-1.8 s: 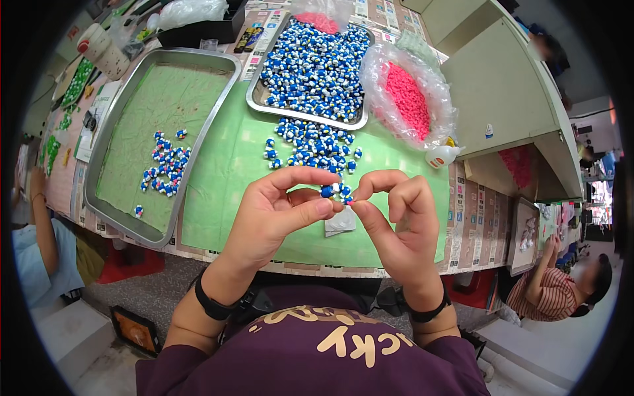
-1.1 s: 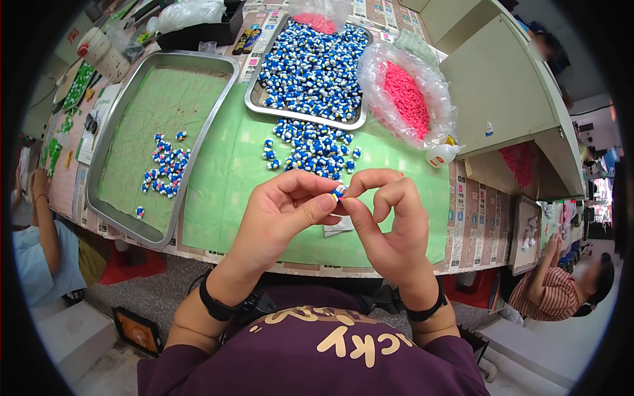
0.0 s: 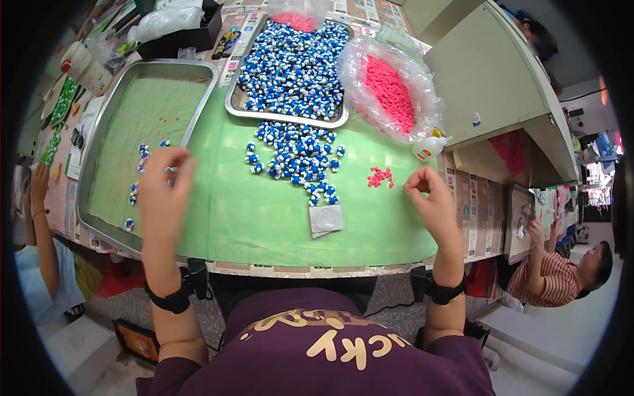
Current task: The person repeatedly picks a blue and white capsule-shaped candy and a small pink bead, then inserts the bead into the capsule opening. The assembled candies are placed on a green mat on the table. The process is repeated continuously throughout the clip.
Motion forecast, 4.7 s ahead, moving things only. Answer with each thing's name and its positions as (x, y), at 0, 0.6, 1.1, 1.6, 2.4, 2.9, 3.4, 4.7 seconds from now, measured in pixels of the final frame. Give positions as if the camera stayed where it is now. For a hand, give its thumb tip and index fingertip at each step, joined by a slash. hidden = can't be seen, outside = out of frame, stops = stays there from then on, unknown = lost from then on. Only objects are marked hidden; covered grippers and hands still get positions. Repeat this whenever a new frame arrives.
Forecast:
blue and white capsule: (257, 168) (252, 174) (241, 192) (258, 194) (285, 204) (297, 217) (310, 231) (268, 204)
small pink bead: hidden hidden hidden hidden (384, 195) (339, 224) (338, 225) (342, 216)
left hand: (192, 164)/(187, 153) (246, 182)/(249, 170) (236, 195)/(244, 190) (250, 197)/(268, 189) (280, 206)/(295, 196) (330, 224)/(340, 223) (331, 235)/(330, 222) (281, 210)/(289, 191)
right hand: (408, 187)/(414, 185) (392, 187)/(396, 184) (413, 179)/(415, 172) (392, 184)/(394, 179) (387, 194)/(391, 187) (344, 228)/(357, 224) (345, 229)/(365, 217) (353, 215)/(360, 213)

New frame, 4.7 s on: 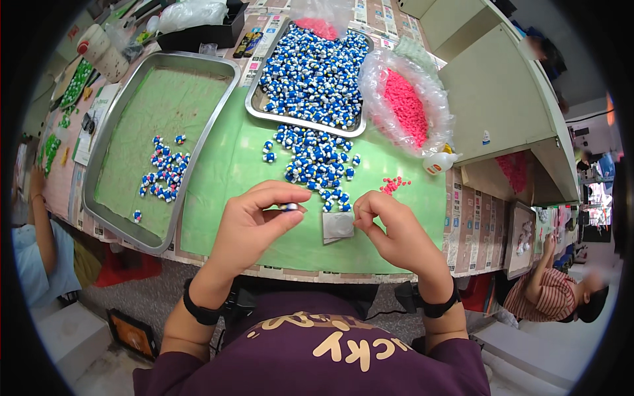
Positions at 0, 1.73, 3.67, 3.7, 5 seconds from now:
blue and white capsule: (290, 207) (316, 199) hidden hidden hidden
blue and white capsule: (268, 157) (268, 157) (268, 157) (268, 157) (301, 212)
left hand: (298, 214)/(307, 195) (312, 210)/(320, 184) (229, 162)/(229, 145) (246, 167)/(246, 149) (298, 212)/(309, 203)
right hand: (364, 223)/(372, 221) (360, 221)/(389, 227) (411, 189)/(413, 178) (410, 188)/(412, 176) (396, 204)/(399, 199)

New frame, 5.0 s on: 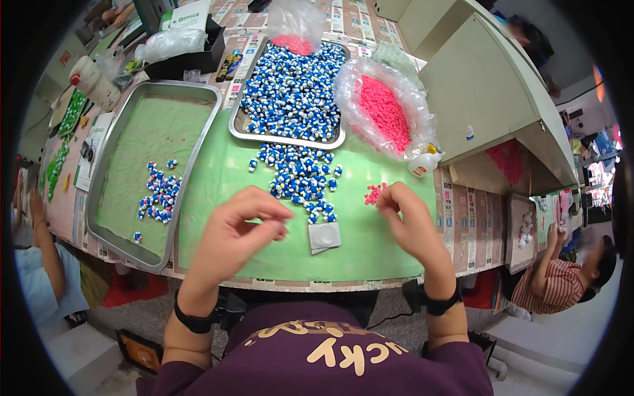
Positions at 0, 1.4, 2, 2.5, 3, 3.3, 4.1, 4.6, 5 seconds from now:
blue and white capsule: (282, 226) (283, 220) (295, 220) (313, 220) (310, 222) (246, 200) hidden hidden hidden
blue and white capsule: (253, 164) (253, 164) (253, 164) (253, 164) (253, 164) (253, 164) (251, 162) (257, 182) (267, 209)
small pink bead: hidden (339, 232) (336, 233) (319, 226) hidden hidden hidden hidden hidden
left hand: (279, 226)/(288, 217) (278, 227)/(287, 210) (289, 232)/(295, 209) (311, 234)/(309, 211) (307, 239)/(305, 221) (244, 210)/(241, 197) (255, 171)/(256, 158) (246, 197)/(250, 191) (268, 218)/(272, 197)
right hand: (382, 210)/(383, 204) (353, 231)/(353, 227) (345, 233)/(361, 233) (326, 229)/(354, 236) (316, 228)/(340, 232) (376, 205)/(393, 199) (394, 216)/(383, 203) (388, 208)/(393, 202) (386, 210)/(390, 203)

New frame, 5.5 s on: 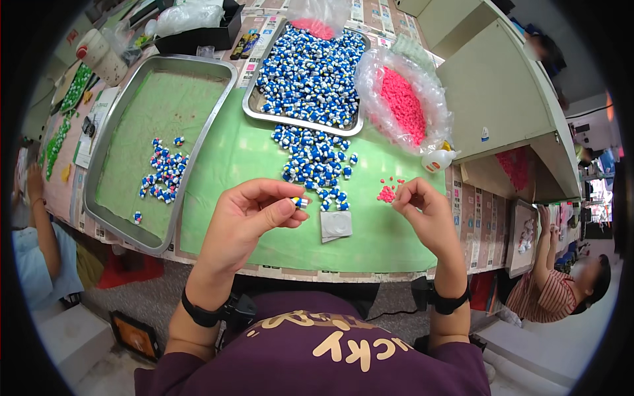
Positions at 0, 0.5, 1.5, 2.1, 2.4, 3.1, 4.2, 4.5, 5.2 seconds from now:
blue and white capsule: (298, 202) (294, 200) (339, 211) (240, 179) hidden hidden hidden hidden hidden
small pink bead: (393, 204) (349, 226) (342, 217) hidden hidden hidden hidden hidden hidden
small pink bead: hidden hidden hidden hidden hidden (398, 180) hidden hidden (352, 225)
left hand: (287, 204)/(296, 189) (286, 210)/(291, 189) (333, 228)/(334, 205) (239, 188)/(234, 179) (161, 163)/(155, 154) (282, 181)/(279, 171) (343, 232)/(352, 231) (340, 227)/(347, 223) (345, 227)/(347, 225)
right hand: (396, 206)/(404, 202) (358, 221)/(364, 218) (347, 217)/(373, 230) (407, 183)/(423, 183) (406, 189)/(412, 185) (402, 183)/(405, 175) (352, 237)/(365, 242) (352, 235)/(363, 232) (358, 226)/(377, 234)

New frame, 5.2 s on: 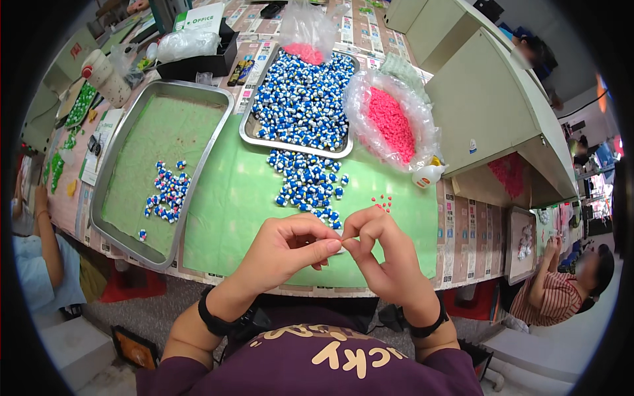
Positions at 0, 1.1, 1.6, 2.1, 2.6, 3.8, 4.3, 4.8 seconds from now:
blue and white capsule: hidden (304, 220) (324, 227) (327, 228) hidden hidden hidden hidden
small pink bead: (342, 242) (347, 235) (328, 233) hidden hidden hidden hidden hidden
left hand: (335, 243)/(338, 242) (303, 230)/(311, 207) (321, 241)/(324, 212) (320, 241)/(327, 223) (177, 181)/(172, 168) (269, 176)/(276, 170) (297, 221)/(301, 210) (299, 215)/(303, 211)
right hand: (348, 242)/(365, 249) (356, 233)/(373, 234) (334, 234)/(355, 238) (332, 235)/(358, 233) (416, 209)/(426, 209) (393, 196)/(396, 193) (400, 208)/(404, 201) (400, 213)/(405, 204)

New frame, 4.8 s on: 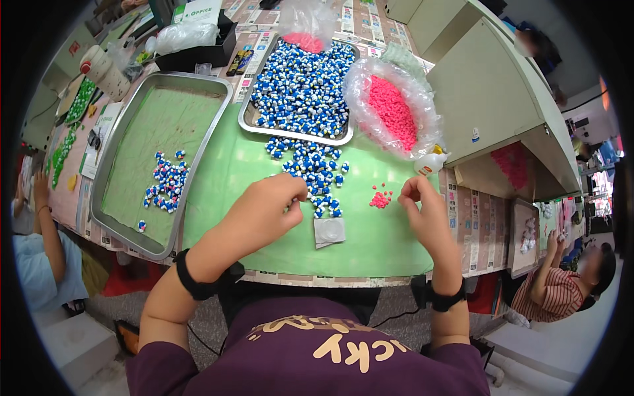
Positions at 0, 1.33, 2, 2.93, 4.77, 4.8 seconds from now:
blue and white capsule: hidden hidden (289, 202) (337, 200) hidden hidden
blue and white capsule: hidden (270, 180) (270, 180) (270, 180) (279, 202) (277, 203)
small pink bead: hidden (349, 230) (342, 232) (341, 206) hidden hidden
left hand: (298, 204)/(301, 199) (342, 232)/(339, 221) (288, 212)/(294, 185) (332, 221)/(328, 197) (269, 205)/(274, 198) (268, 206)/(274, 199)
right hand: (401, 201)/(406, 193) (352, 230)/(370, 229) (357, 228)/(351, 223) (342, 209)/(370, 218) (389, 215)/(393, 211) (390, 216)/(393, 212)

